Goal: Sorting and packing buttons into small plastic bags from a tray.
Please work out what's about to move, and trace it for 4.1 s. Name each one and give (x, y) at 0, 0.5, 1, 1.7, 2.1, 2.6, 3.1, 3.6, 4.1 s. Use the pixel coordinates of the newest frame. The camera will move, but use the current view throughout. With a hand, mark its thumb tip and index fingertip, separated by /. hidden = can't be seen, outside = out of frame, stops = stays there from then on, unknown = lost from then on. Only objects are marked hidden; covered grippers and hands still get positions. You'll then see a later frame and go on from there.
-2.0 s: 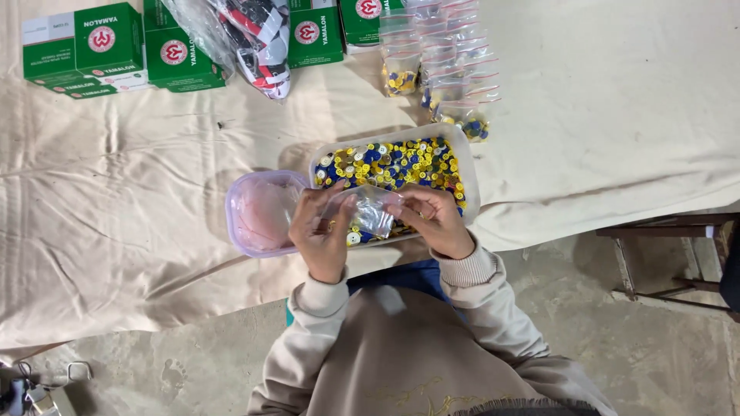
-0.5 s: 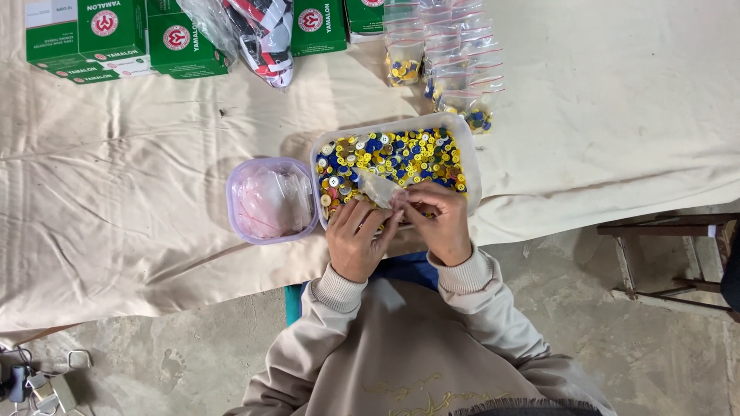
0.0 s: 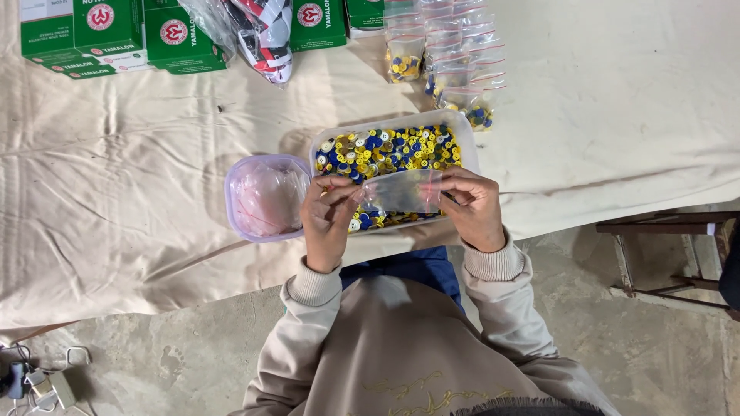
small clear zip bag: (400, 192) (399, 195) (395, 197) (390, 195) (379, 195) (384, 196) (383, 195) (380, 194) (389, 194)
cream button: hidden hidden hidden hidden (412, 190) (393, 195) (381, 196) hidden hidden
pinch of blue and yellow buttons: hidden hidden hidden hidden hidden hidden hidden (430, 191) (419, 177)
left hand: (360, 193)/(348, 181) (362, 195)/(364, 172) (411, 204)/(406, 186) (401, 201)/(384, 179) (397, 205)/(370, 174) (404, 204)/(378, 175) (401, 205)/(377, 176) (399, 205)/(372, 174) (407, 205)/(382, 172)
right hand: (423, 191)/(422, 187) (420, 206)/(424, 193) (399, 206)/(409, 194) (422, 210)/(422, 199) (411, 193)/(410, 186) (396, 202)/(393, 189) (408, 177)/(406, 168) (420, 201)/(423, 196) (420, 183)/(416, 168)

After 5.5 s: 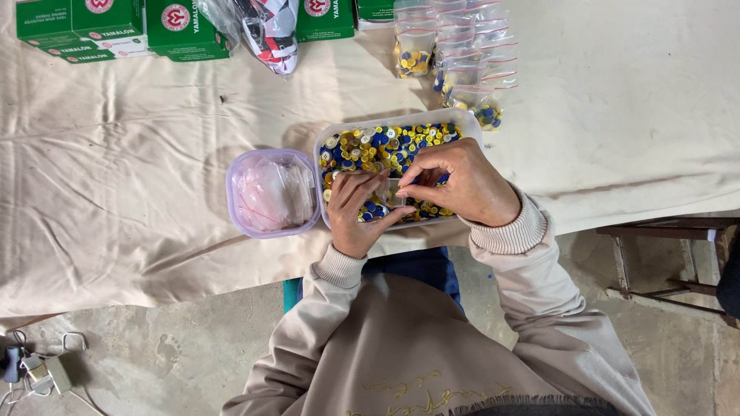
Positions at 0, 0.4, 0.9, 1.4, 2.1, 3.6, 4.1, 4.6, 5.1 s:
right hand: (403, 191)/(401, 184) (399, 185)/(397, 184) (401, 186)/(396, 185) (404, 182)/(397, 170) (422, 205)/(420, 192) (405, 193)/(405, 181) (403, 192)/(404, 182) (393, 188)/(395, 180) (398, 190)/(398, 177)

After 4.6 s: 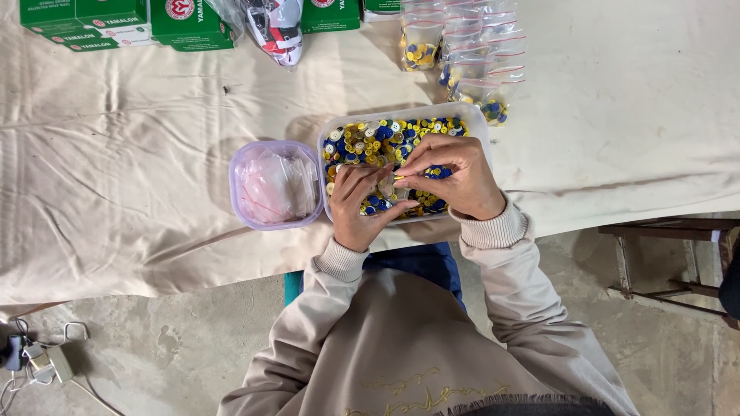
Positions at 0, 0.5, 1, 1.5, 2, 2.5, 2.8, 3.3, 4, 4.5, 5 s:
pinch of yellow and cream buttons: hidden hidden hidden hidden hidden hidden hidden hidden (421, 173) (402, 183) (405, 186)
right hand: (397, 180)/(399, 172) (402, 182)/(403, 168) (422, 200)/(415, 184) (419, 185)/(420, 175) (401, 185)/(403, 175) (395, 188)/(397, 170) (427, 176)/(424, 167) (450, 198)/(442, 192) (420, 180)/(419, 167) (402, 191)/(405, 180) (402, 194)/(405, 184)

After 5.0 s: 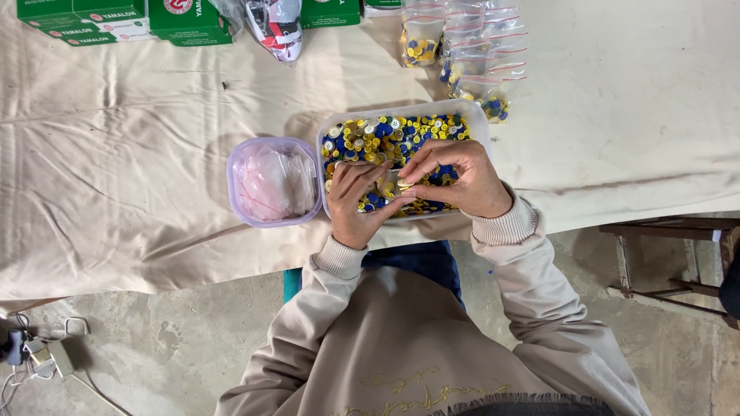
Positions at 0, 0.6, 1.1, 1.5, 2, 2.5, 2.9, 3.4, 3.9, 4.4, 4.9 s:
pinch of blue and yellow buttons: hidden hidden hidden hidden hidden hidden hidden hidden (421, 167) (400, 169) (401, 175)
right hand: (401, 192)/(404, 182) (404, 180)/(407, 164) (471, 187)/(470, 187) (447, 193)/(447, 192) (415, 177)/(412, 164) (405, 177)/(401, 157) (429, 197)/(429, 184) (418, 194)/(417, 189) (420, 173)/(419, 158) (399, 172)/(399, 159) (397, 180)/(399, 166)

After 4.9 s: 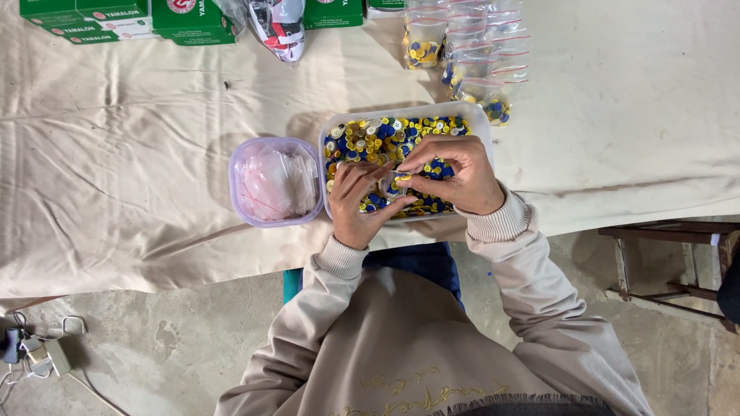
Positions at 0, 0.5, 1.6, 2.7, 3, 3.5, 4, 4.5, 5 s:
right hand: (398, 181)/(400, 168) (401, 182)/(401, 174) (418, 194)/(411, 180) (413, 187)/(409, 175) (408, 183)/(405, 172) (411, 177)/(411, 167) (412, 170)/(403, 168) (411, 174)/(405, 171) (414, 162)/(407, 153)

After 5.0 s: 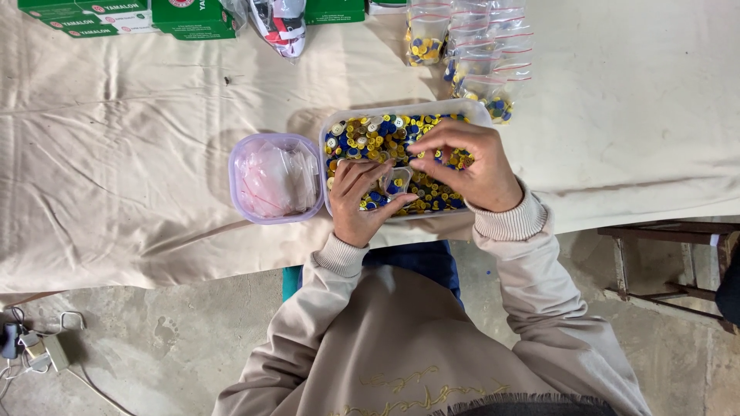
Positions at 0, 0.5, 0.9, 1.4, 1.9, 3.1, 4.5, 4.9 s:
dark button: hidden hidden hidden (422, 176) (409, 167) hidden hidden hidden
right hand: (416, 159)/(409, 150) (427, 181)/(430, 169) (418, 183)/(419, 180) (426, 180)/(424, 171) (413, 175)/(410, 160) (420, 186)/(418, 181) (402, 176)/(402, 169) (403, 179)/(406, 172)

